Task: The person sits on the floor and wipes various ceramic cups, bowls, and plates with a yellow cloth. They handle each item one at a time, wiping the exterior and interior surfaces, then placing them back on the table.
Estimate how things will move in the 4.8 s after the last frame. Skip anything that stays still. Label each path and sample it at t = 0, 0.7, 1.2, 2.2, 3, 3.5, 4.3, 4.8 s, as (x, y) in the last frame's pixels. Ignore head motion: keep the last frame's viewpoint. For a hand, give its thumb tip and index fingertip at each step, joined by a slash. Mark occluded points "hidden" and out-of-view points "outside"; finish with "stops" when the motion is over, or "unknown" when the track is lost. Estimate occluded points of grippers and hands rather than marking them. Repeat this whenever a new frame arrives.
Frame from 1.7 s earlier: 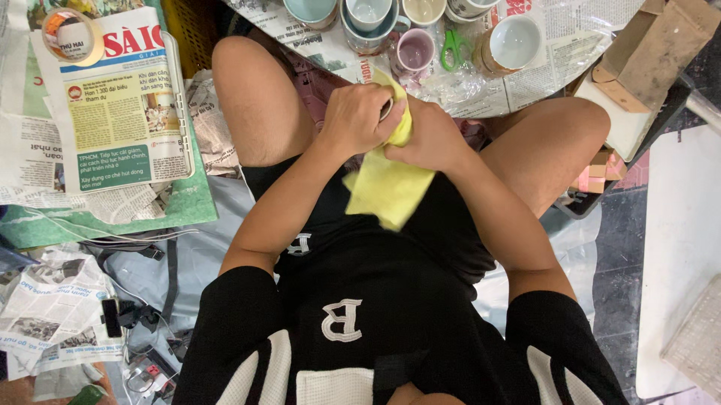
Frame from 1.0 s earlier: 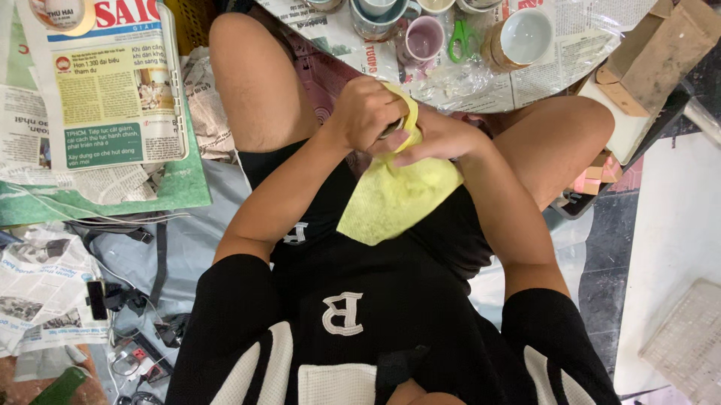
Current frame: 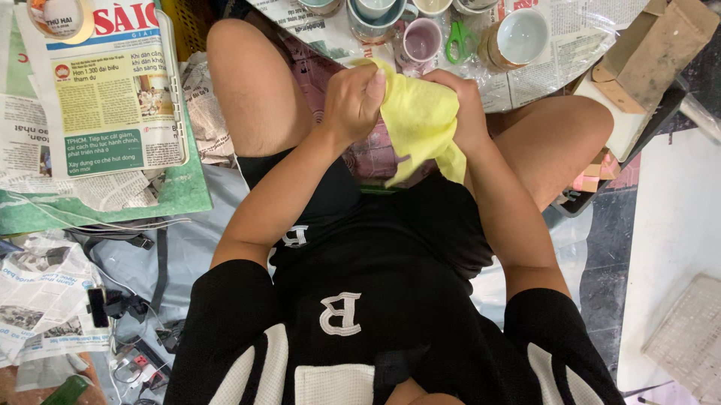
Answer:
yellow cloth: (419, 118) (396, 106) (407, 115) (414, 121) (462, 94) (464, 92) (473, 94) (477, 78)
tall brown ceramic cup: (400, 99) (376, 87) (379, 102) hidden hidden outside outside outside
left hand: (382, 72)/(370, 92) (394, 90)/(395, 83) (380, 75)/(394, 79) (412, 134)/(418, 74) outside outside outside outside
right hand: (412, 111)/(415, 90) (417, 101)/(409, 79) (402, 104)/(411, 86) (418, 109)/(413, 97) (477, 95)/(479, 68) (477, 87)/(475, 62) (483, 85)/(477, 63) (488, 73)/(483, 53)

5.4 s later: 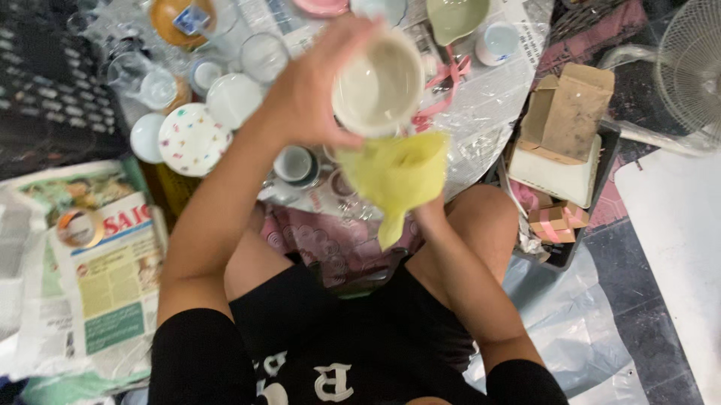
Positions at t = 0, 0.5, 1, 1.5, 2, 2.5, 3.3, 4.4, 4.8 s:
yellow cloth: (397, 174) (383, 213) (364, 188) (319, 267) (301, 246) (354, 252) (334, 220) (353, 214) (361, 266)
two-handled cream cup with blue pattern: (377, 84) (322, 240) (288, 211) (295, 239) (279, 237) (307, 253) (306, 245) (307, 214) (303, 256)
left hand: (365, 134)/(372, 37) (337, 270)/(269, 221) (259, 221)/(282, 189) (281, 250)/(292, 201) (267, 246)/(278, 201) (327, 279)/(305, 222) (301, 232)/(322, 212) (263, 232)/(295, 198) (324, 302)/(276, 234)
right hand: (404, 171)/(407, 155) (356, 199)/(350, 178) (380, 189)/(384, 174) (324, 271)/(302, 260) (314, 273)/(292, 255) (367, 233)/(341, 222) (340, 246)/(319, 237) (363, 229)/(359, 210) (364, 242)/(344, 229)

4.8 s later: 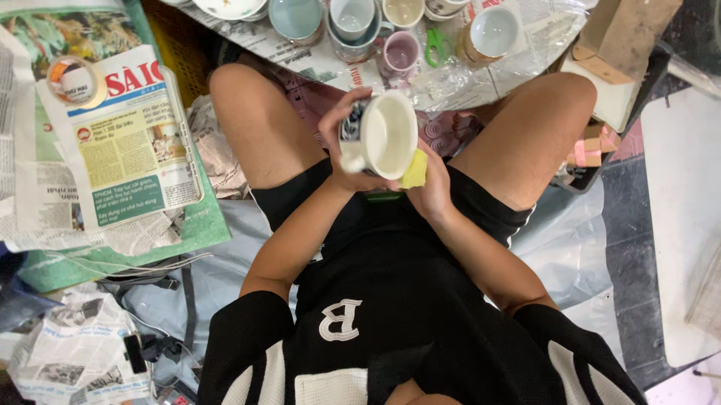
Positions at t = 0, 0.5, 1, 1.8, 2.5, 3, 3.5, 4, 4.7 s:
yellow cloth: (415, 169) (451, 72) (562, 25) outside outside outside (553, 22) (374, 147) (320, 101)
two-handled cream cup with blue pattern: (379, 135) (502, 105) outside outside stops
fluted bowl with blue rim: hidden hidden hidden hidden outside outside outside (300, 118) (263, 160)
left hand: (394, 189)/(347, 108) (477, 154)/(491, 115) (445, 140)/(451, 101) (448, 119)/(464, 88) unknown
right hand: (424, 141)/(399, 127) (490, 107)/(485, 85) outside outside outside outside outside (379, 95)/(386, 90) (345, 139)/(308, 114)

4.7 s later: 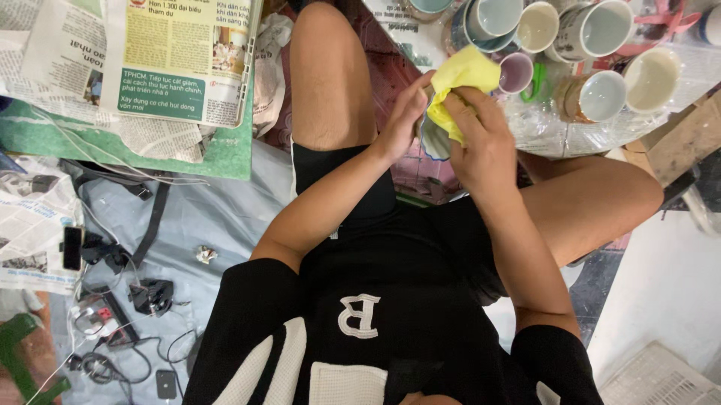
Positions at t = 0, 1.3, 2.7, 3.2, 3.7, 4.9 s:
yellow cloth: (460, 88) (430, 158) (440, 144) (446, 113) (427, 191) (638, 125)
fluted bowl with blue rim: (437, 126) (438, 99) (483, 127) (462, 132) (474, 126) (675, 92)
left hand: (417, 89)/(451, 78) (440, 127)/(439, 67) (432, 106)/(455, 93) (430, 94)/(454, 95) (455, 137)/(457, 90) (531, 182)/(544, 138)
right hand: (456, 134)/(447, 95) (435, 179)/(437, 116) (446, 175)/(437, 149) (475, 147)/(454, 115) (445, 165)/(436, 147) (685, 104)/(679, 110)

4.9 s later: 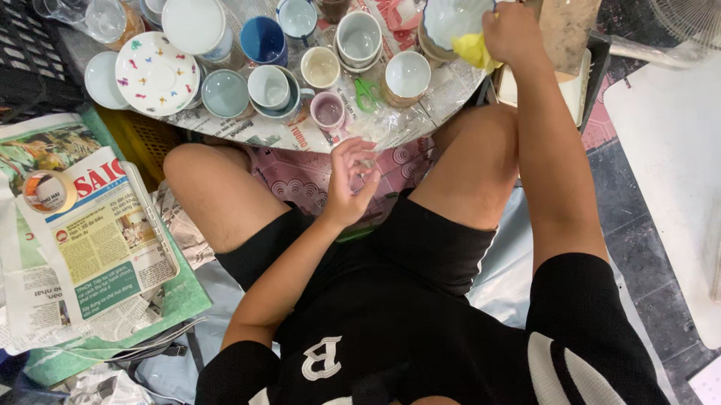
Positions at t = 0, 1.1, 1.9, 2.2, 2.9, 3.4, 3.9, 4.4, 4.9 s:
yellow cloth: (474, 51) (504, 45) (504, 60) (508, 53) (325, 146) (276, 186) (305, 181) (333, 192) (268, 213)
green bowl with spout: hidden outside outside outside (324, 153) (286, 160) (311, 190) (271, 155) (261, 170)
left hand: (379, 175)/(360, 138) outside outside outside (292, 144)/(303, 118) (247, 166)/(257, 134) (284, 171)/(298, 149) (229, 155)/(243, 128) (280, 160)/(284, 143)
right hand: (490, 12)/(496, 16) (579, 12)/(542, 14) (577, 24)/(533, 33) (578, 53)/(534, 31) (354, 167)/(344, 156) (279, 200)/(267, 181) (311, 173)/(296, 164) (350, 204)/(329, 182) (283, 240)/(283, 225)

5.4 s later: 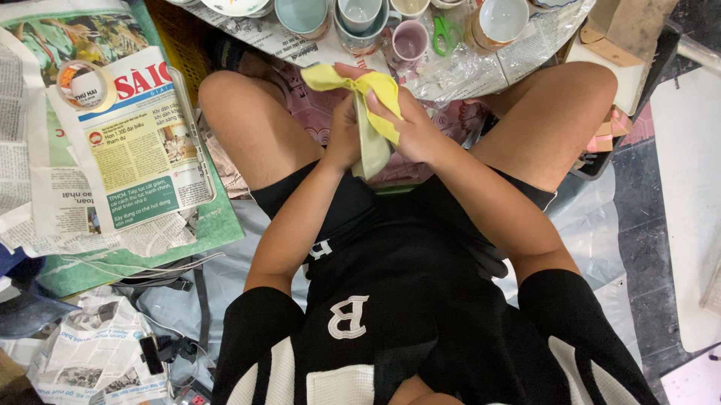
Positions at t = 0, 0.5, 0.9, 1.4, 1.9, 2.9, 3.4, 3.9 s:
yellow cloth: (366, 92) (314, 163) (349, 165) (381, 148) (445, 88) (357, 119) (392, 113) (364, 143)
green bowl with spout: (371, 129) (282, 109) (309, 118) (374, 100) (348, 79) (366, 80) (374, 107) (375, 90)
left hand: (383, 113)/(384, 95) (306, 93)/(325, 97) (344, 96)/(342, 94) (334, 118)/(341, 62) (319, 108)/(342, 73) (329, 94)/(352, 69) (350, 106)/(374, 87) (325, 99)/(371, 85)
right hand: (365, 98)/(339, 70) (330, 188)/(306, 165) (347, 159)/(349, 127) (371, 139)/(371, 140) (452, 78)/(461, 70) (340, 180)/(339, 91) (407, 125)/(370, 95) (370, 177)/(344, 127)

